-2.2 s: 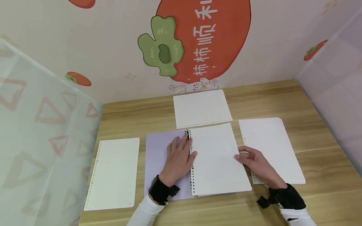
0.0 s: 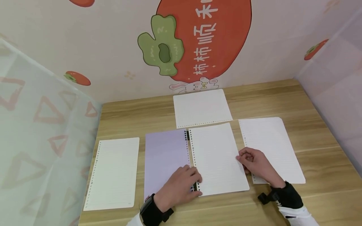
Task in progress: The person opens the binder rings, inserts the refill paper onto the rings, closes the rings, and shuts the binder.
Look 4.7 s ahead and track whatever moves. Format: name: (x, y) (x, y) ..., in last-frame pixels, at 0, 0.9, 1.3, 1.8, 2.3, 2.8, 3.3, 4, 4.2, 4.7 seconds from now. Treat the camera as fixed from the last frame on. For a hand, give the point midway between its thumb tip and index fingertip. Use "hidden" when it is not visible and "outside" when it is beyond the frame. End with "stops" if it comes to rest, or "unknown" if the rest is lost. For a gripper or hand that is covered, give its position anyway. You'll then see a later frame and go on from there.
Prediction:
white punched refill sheet: (271, 149) (271, 149) (272, 152) (271, 150) (271, 151) (271, 150) (272, 150) (274, 151) (275, 150) (255, 151)
left hand: (198, 190) (208, 184) (245, 170) (249, 172) (249, 172) (249, 171) (248, 171) (250, 171) (249, 163) (222, 149)
right hand: (235, 160) (280, 147) (285, 151) (287, 150) (290, 146) (293, 144) (294, 142) (294, 147) (294, 149) (275, 151)

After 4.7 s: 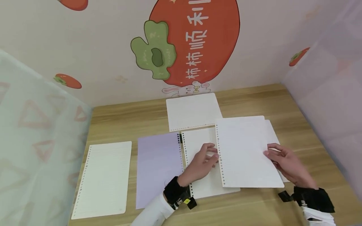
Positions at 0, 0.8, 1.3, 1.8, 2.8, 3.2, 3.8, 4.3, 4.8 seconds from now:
white punched refill sheet: (245, 152) (213, 159) (211, 160) stops
left hand: (215, 150) (184, 158) (182, 158) (181, 157) (186, 156) (191, 183) (191, 192) (192, 188) (220, 172)
right hand: (264, 152) (227, 156) (225, 156) (225, 155) (226, 154) (226, 156) (232, 153) (250, 148) (276, 145)

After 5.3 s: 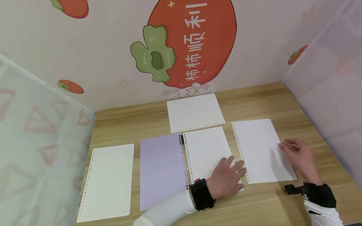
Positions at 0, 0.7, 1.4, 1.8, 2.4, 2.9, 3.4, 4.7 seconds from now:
white punched refill sheet: (262, 150) (265, 151) (264, 149) (265, 147) (251, 151) (226, 157) (214, 159) (213, 160)
left hand: (242, 178) (242, 179) (242, 179) (238, 167) (213, 151) (197, 151) (183, 148) (186, 149)
right hand: (281, 144) (282, 143) (282, 146) (280, 147) (266, 149) (240, 154) (229, 155) (227, 155)

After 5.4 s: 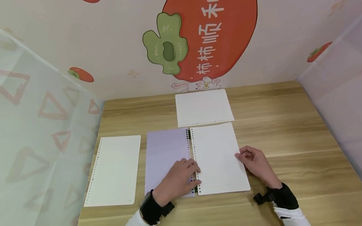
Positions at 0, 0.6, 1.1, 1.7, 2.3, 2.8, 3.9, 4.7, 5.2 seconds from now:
white punched refill sheet: (204, 108) (204, 108) (204, 108) (204, 108) (214, 108) (226, 107) (262, 119) (275, 146) (278, 153)
left hand: (198, 178) (199, 191) (203, 174) (200, 131) (208, 130) (221, 130) (251, 135) (253, 149) (256, 156)
right hand: (235, 156) (239, 155) (238, 133) (220, 127) (229, 125) (240, 124) (265, 151) (261, 149) (264, 155)

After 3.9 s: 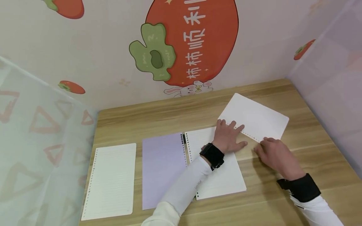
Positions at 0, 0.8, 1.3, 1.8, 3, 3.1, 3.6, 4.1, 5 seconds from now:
white punched refill sheet: (253, 118) (267, 144) (271, 151) (268, 152) (273, 150) (273, 149) (268, 145) (244, 152) (216, 157)
left hand: (244, 135) (247, 149) (250, 155) (255, 163) (255, 163) (252, 159) (233, 143) (216, 143) (187, 152)
right hand: (258, 150) (255, 148) (258, 154) (270, 147) (290, 150) (290, 150) (283, 151) (262, 150) (232, 153)

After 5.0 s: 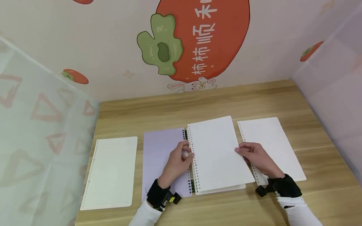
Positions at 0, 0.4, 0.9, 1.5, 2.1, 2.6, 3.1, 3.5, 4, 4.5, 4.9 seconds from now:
white punched refill sheet: (270, 149) (270, 149) (270, 149) (270, 149) (270, 149) (270, 149) (270, 149) (270, 149) (270, 149) (277, 154) (278, 154)
left hand: (189, 148) (190, 146) (191, 146) (192, 154) (195, 186) (196, 191) (198, 190) (224, 172) (251, 170) stops
right hand: (234, 152) (232, 154) (231, 155) (231, 156) (231, 156) (234, 156) (253, 152) (272, 147) (282, 148) (284, 148) (293, 150)

